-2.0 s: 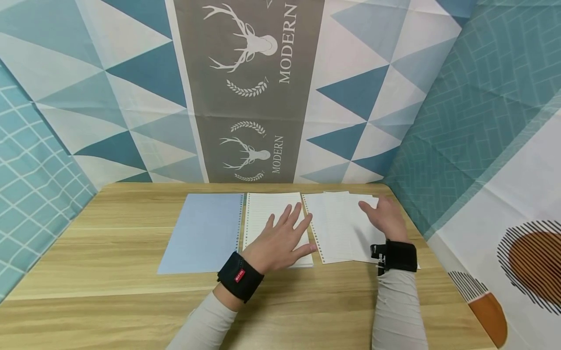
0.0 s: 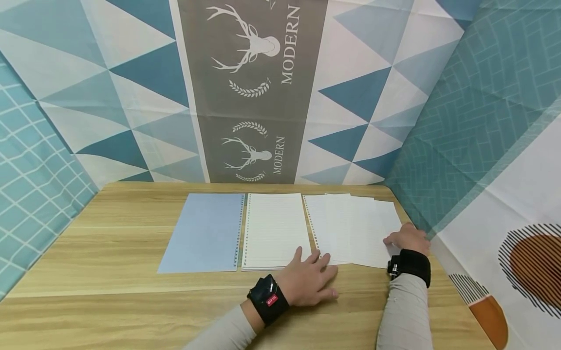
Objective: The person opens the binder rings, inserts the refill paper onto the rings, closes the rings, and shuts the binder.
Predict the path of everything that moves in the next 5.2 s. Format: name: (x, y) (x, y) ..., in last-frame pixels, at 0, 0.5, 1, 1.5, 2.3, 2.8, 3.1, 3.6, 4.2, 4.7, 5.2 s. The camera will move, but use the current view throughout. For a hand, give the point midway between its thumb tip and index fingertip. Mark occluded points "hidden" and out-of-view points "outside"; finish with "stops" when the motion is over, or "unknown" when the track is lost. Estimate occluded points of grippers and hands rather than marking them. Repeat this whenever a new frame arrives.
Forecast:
white hole-punched refill sheet: (376, 232) (377, 232) (376, 230) (374, 226) (371, 224) (370, 223) (370, 223) (370, 223) (370, 222) stops
left hand: (333, 284) (333, 278) (332, 274) (333, 277) (335, 281) (335, 280) (334, 280) (334, 281) (333, 282) (334, 280) (336, 271)
right hand: (396, 239) (399, 235) (404, 232) (403, 225) (401, 224) (398, 224) (398, 223) (397, 223) (398, 222) (398, 220) (398, 217)

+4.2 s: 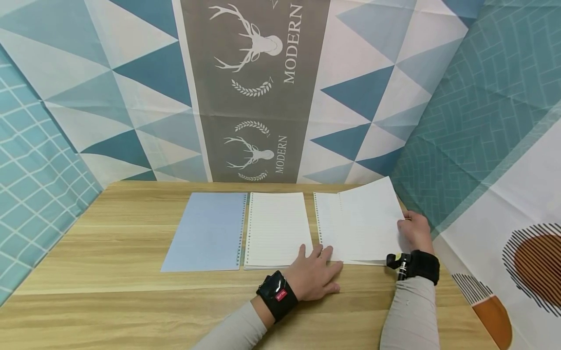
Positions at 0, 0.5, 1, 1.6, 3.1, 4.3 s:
white hole-punched refill sheet: (373, 222) (372, 220) (373, 218) (373, 212) (371, 204) (365, 198)
left hand: (335, 281) (336, 279) (338, 271) (335, 257) (318, 233) (309, 224)
right hand: (400, 222) (401, 220) (401, 216) (402, 212) (401, 200) (394, 194)

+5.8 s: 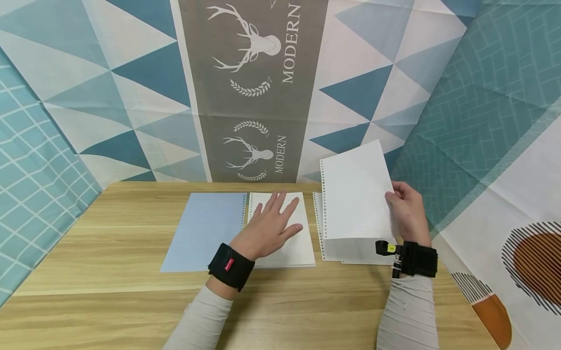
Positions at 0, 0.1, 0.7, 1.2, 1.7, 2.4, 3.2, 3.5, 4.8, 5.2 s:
white hole-punched refill sheet: (357, 193) (357, 192) (354, 191) (352, 191) (351, 190) (346, 189) (341, 188) (340, 189) (324, 190) (320, 191)
right hand: (386, 187) (386, 187) (384, 185) (381, 184) (377, 183) (372, 181) (367, 180) (364, 179) (345, 181) (339, 182)

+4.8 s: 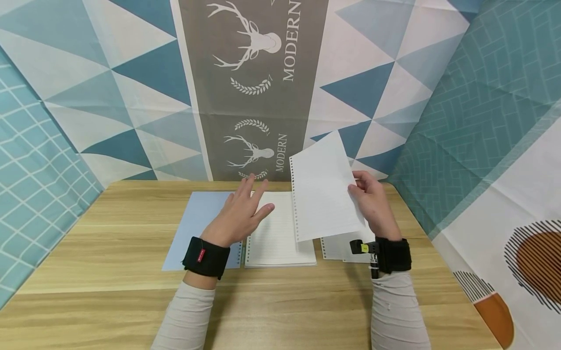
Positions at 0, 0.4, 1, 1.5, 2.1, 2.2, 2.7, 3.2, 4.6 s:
white hole-punched refill sheet: (325, 189) (321, 190) (315, 191) (310, 192) (306, 193) (305, 193) (298, 195) (296, 194) (275, 204)
right hand: (346, 180) (340, 181) (336, 179) (331, 180) (326, 179) (324, 180) (317, 180) (314, 181) (291, 189)

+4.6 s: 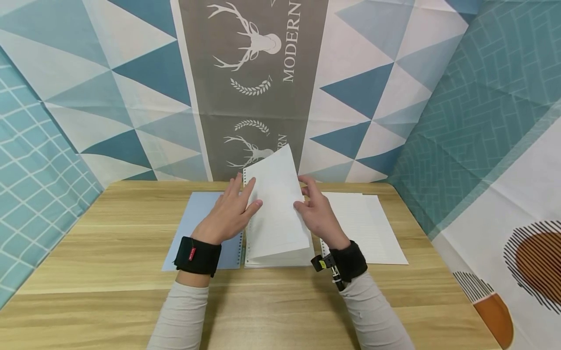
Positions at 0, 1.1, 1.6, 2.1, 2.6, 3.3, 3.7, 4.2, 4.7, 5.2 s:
white hole-punched refill sheet: (275, 204) (273, 209) (275, 212) (277, 213) (276, 214) (278, 217) (277, 218) (279, 221) stops
right hand: (291, 189) (288, 194) (289, 195) (291, 198) (290, 202) (291, 205) (292, 206) (293, 207) (294, 209) (295, 214)

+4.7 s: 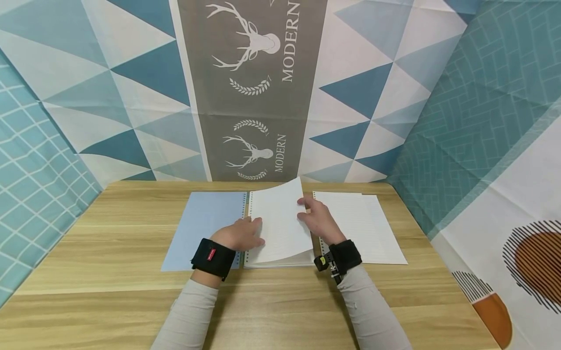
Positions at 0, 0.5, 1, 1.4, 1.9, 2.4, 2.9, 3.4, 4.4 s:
left hand: (257, 233) (252, 237) (246, 236) (244, 237) (245, 241) (244, 240) (244, 245) (244, 246) (240, 248)
right hand: (293, 209) (295, 213) (295, 216) (295, 217) (295, 218) (295, 220) (295, 220) (294, 226) (291, 235)

